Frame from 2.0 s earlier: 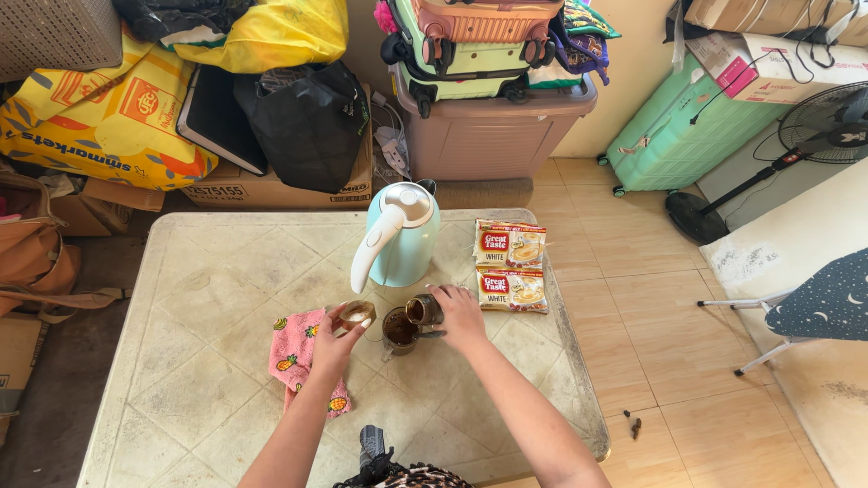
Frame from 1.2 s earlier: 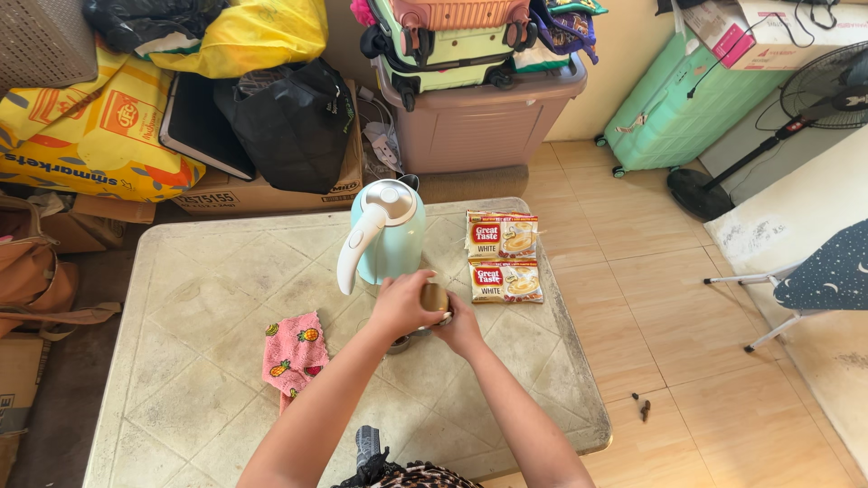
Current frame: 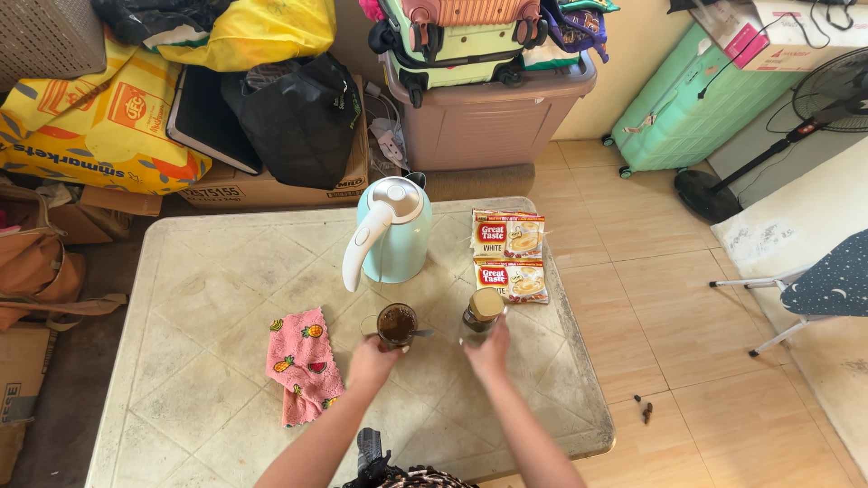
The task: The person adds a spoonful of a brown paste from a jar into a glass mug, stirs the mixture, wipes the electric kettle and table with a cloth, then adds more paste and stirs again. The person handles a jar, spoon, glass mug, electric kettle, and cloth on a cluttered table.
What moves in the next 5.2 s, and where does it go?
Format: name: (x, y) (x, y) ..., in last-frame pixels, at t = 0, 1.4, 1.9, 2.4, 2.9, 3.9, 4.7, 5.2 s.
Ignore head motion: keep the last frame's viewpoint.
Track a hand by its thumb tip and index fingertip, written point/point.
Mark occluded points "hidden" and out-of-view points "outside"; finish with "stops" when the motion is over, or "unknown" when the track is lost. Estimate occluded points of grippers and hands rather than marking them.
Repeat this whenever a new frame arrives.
glass mug: (396, 325) (356, 315) (391, 320) (382, 338) (333, 339) (370, 324) (394, 336) (398, 334)
metal spoon: (420, 332) (379, 327) (414, 336) (402, 362) (354, 357) (392, 335) (413, 337) (411, 333)
pink fruit-print cloth: (305, 363) (413, 349) (396, 295) (422, 297) (372, 330) (389, 383) (364, 393) (364, 393)
left hand: (402, 350)/(385, 352) (361, 345)/(336, 351) (391, 353)/(367, 352) (379, 369)/(354, 369) (336, 373)/(309, 380) (370, 354)/(355, 354) (397, 362)/(381, 362) (382, 362)/(370, 343)
right hand: (462, 337)/(504, 308) (433, 341)/(424, 324) (419, 290)/(401, 288) (434, 283)/(424, 276) (348, 350)/(349, 327) (361, 403)/(350, 388) (412, 340)/(415, 328) (420, 336)/(416, 328)

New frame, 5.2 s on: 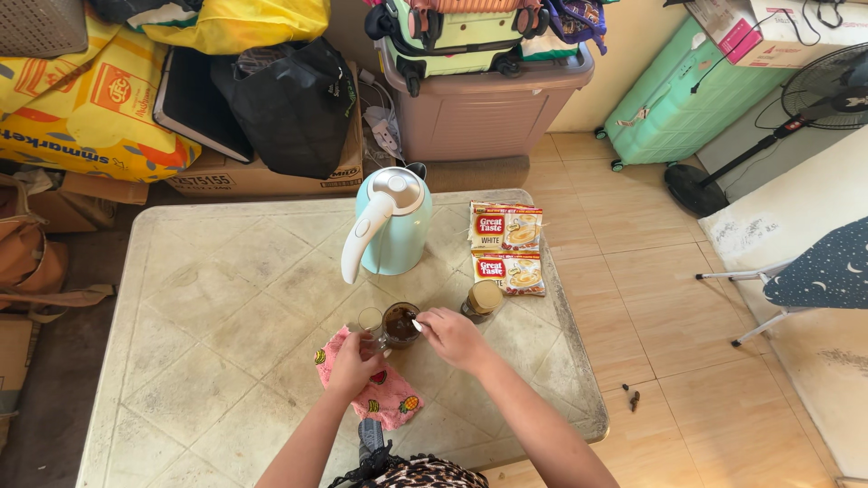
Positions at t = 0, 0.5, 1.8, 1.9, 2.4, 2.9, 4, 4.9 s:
metal spoon: (414, 324) (417, 315) (449, 311) (446, 312) (412, 331) (408, 324) (436, 327) (445, 309)
left hand: (382, 353)/(370, 334) (371, 377)/(369, 347) (369, 382)/(369, 350) (368, 382)/(369, 351) (367, 382)/(369, 353) (367, 383)/(369, 354) (366, 382)/(371, 361) (367, 382)/(372, 362)
right hand: (423, 327)/(420, 320) (426, 313)/(426, 309) (486, 328)/(479, 319) (475, 335)/(471, 324) (421, 341)/(417, 330) (412, 327)/(410, 319) (468, 326)/(456, 326) (476, 326)/(471, 317)

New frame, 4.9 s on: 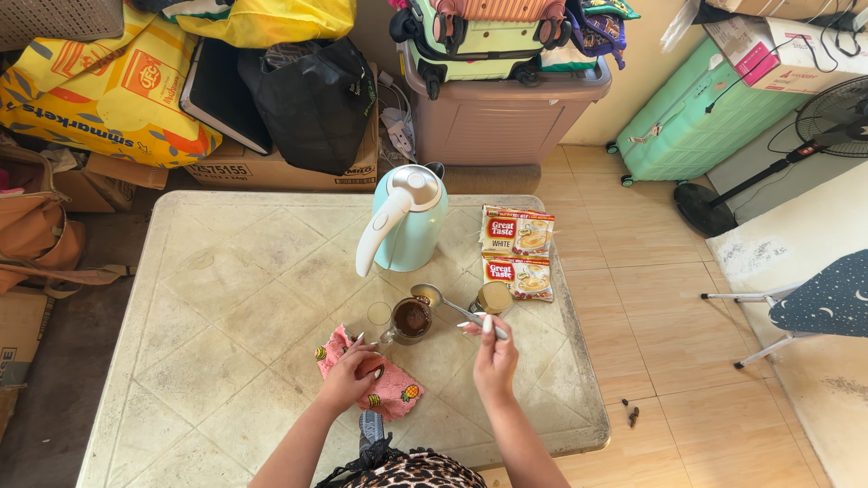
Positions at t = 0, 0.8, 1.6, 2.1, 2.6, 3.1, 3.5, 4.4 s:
metal spoon: (456, 308) (414, 324) (445, 321) (454, 312) (424, 323) (427, 326) (436, 310) (429, 321)
left hand: (372, 376)/(378, 357) (372, 365)/(372, 334) (408, 346)/(391, 342) (404, 339)/(383, 340) (402, 338)/(382, 338) (402, 338)/(381, 336) (401, 338)/(380, 338) (391, 341)/(364, 304)
right hand: (485, 326)/(480, 317) (421, 333)/(419, 324) (468, 319)/(458, 319) (484, 321)/(475, 315) (434, 359)/(430, 341) (443, 348)/(442, 333) (460, 317)/(455, 310) (464, 318)/(514, 297)

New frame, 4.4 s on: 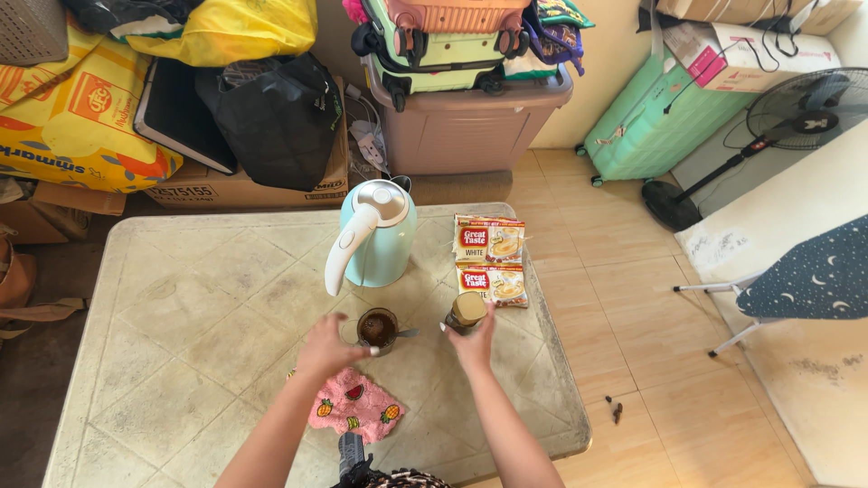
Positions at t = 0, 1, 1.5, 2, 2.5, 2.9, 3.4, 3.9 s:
glass coffee jar: (465, 316) (444, 302) (423, 297) (413, 303) (408, 305) (420, 310) (439, 303) (441, 306)
gold jar lid: (471, 306) (437, 275) (314, 297) (290, 311) (294, 314) (333, 302) (428, 289) (439, 291)
left hand: (371, 353)/(342, 317) (446, 294)/(429, 257) (315, 308)/(300, 291) (294, 322)/(278, 307) (297, 324)/(283, 311) (337, 315)/(323, 295) (432, 310)/(421, 273) (436, 320)/(433, 282)
right hand: (445, 325)/(493, 300) (419, 311)/(448, 284) (417, 318)/(427, 279) (422, 323)/(413, 282) (417, 325)/(406, 284) (415, 334)/(420, 294) (425, 321)/(435, 284) (424, 323)/(436, 290)

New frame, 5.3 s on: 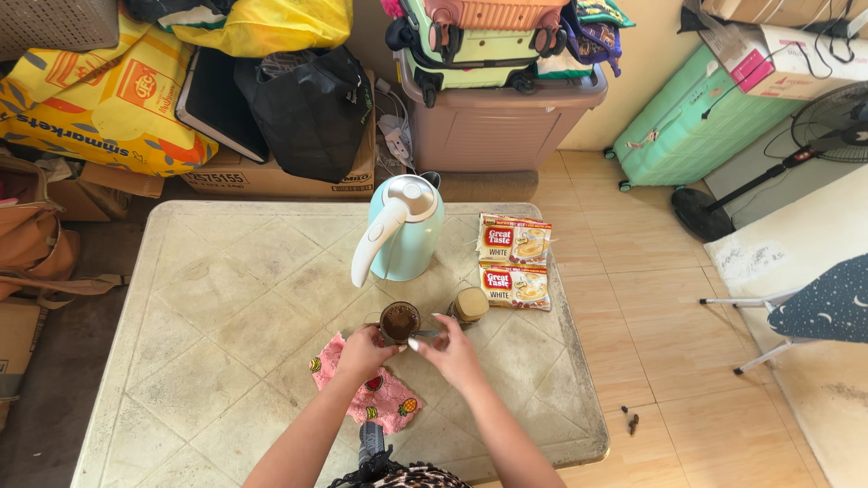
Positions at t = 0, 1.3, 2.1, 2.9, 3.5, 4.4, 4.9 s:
glass mug: (399, 323) (336, 321) (271, 327) stops
metal spoon: (426, 333) (359, 320) (315, 320) (264, 339) (249, 337) (317, 331) (315, 315)
left hand: (396, 350)/(382, 343) (337, 348)/(322, 352) (272, 356)/(254, 362) (268, 358)/(251, 361) stops
right hand: (417, 347)/(437, 320) (367, 318)/(364, 317) (347, 323)/(336, 322) (275, 353)/(262, 339) (243, 344)/(242, 337) (346, 329)/(335, 331) (348, 317)/(336, 318)

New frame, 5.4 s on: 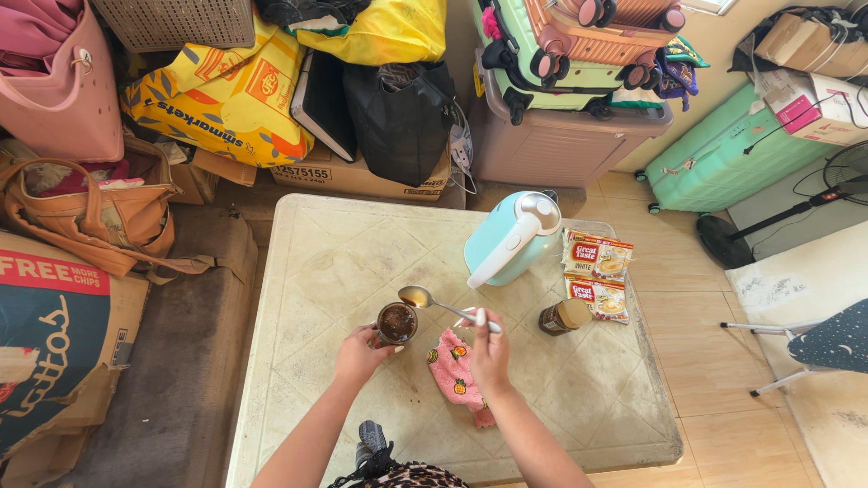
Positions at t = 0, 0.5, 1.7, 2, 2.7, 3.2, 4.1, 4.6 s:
glass coffee jar: (563, 317) (563, 317) (563, 317) (563, 317) (514, 322) (516, 328) (501, 325) (499, 329)
gold jar lid: (575, 313) (575, 313) (575, 313) (575, 313) (517, 310) (524, 314) (432, 366) (393, 353)
metal spoon: (446, 308) (421, 310) (415, 303) stops
pink fruit-print cloth: (458, 373) (458, 373) (493, 377) (523, 377) (537, 377) stops
left hand: (392, 351)/(377, 350) (390, 342)/(378, 332) (325, 346)/(326, 330) (346, 336)/(354, 329) (505, 337)/(515, 303) (511, 337)/(518, 309) (422, 371)/(402, 350) (383, 375)/(369, 339)
right hand: (480, 317)/(469, 312) (421, 313)/(427, 296) (479, 379)/(485, 360) (519, 361)/(543, 351) (492, 330)/(503, 316) (480, 339)/(495, 324) (478, 340)/(500, 312) (480, 350)/(496, 317)

